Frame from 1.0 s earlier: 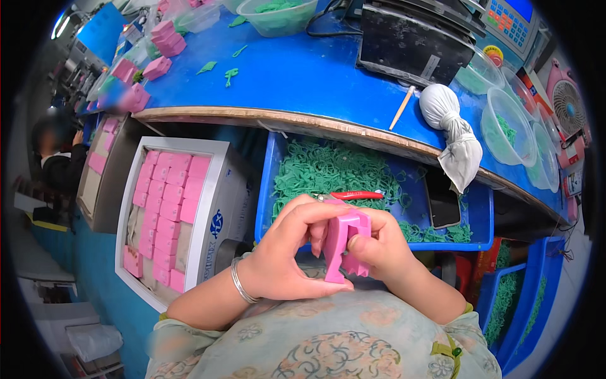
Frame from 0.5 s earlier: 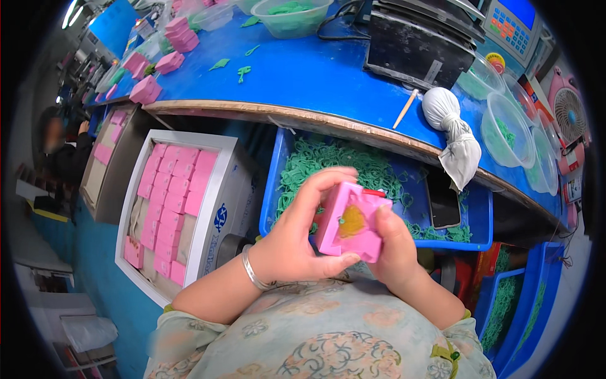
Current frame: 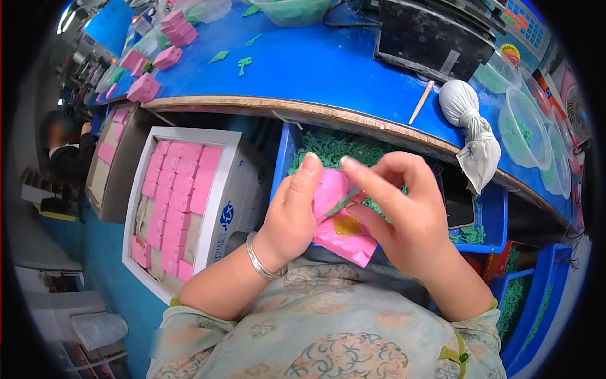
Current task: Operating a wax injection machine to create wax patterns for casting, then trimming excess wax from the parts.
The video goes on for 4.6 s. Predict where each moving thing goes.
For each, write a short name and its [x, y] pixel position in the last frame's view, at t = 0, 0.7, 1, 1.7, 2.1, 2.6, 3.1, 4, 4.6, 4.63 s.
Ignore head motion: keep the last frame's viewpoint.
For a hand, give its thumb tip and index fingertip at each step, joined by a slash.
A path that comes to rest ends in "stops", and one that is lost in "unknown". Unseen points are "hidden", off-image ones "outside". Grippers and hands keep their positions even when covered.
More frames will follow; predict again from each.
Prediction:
pink rubber mold: [341, 218] [354, 165] [345, 77] [340, 82] stops
green lattice wax pattern: [343, 204] [411, 168] [419, 157] [392, 194] [384, 217] [382, 213] [387, 214] [389, 214] [394, 213] [396, 213]
left hand: [303, 154]/[356, 183] [328, 139]/[341, 147] [366, 107]/[332, 65] [401, 220]/[410, 190] [392, 240]/[405, 214] [389, 234]/[403, 203] [394, 233]/[407, 206] [393, 234]/[408, 200] [393, 238]/[406, 205] [392, 239]/[405, 206]
right hand: [361, 214]/[359, 168] [429, 185]/[432, 168] [439, 175]/[445, 166] [405, 218]/[413, 210] [394, 243]/[405, 238] [390, 240]/[399, 239] [391, 241]/[400, 244] [388, 242]/[396, 247] [391, 244]/[400, 248] [394, 244]/[401, 248]

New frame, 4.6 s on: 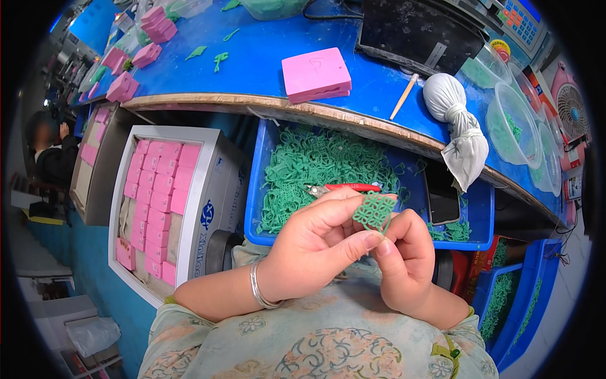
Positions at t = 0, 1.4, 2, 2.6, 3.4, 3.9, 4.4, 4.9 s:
green lattice wax pattern: [375, 211] [381, 208] [379, 208] [376, 210] [374, 228] stops
left hand: [372, 239]/[385, 204] [362, 236]/[377, 208] [363, 235]/[373, 206] [359, 238]/[367, 206] [359, 226]/[359, 224] [363, 243]/[362, 237] [365, 244]/[367, 225] [364, 243]/[370, 226]

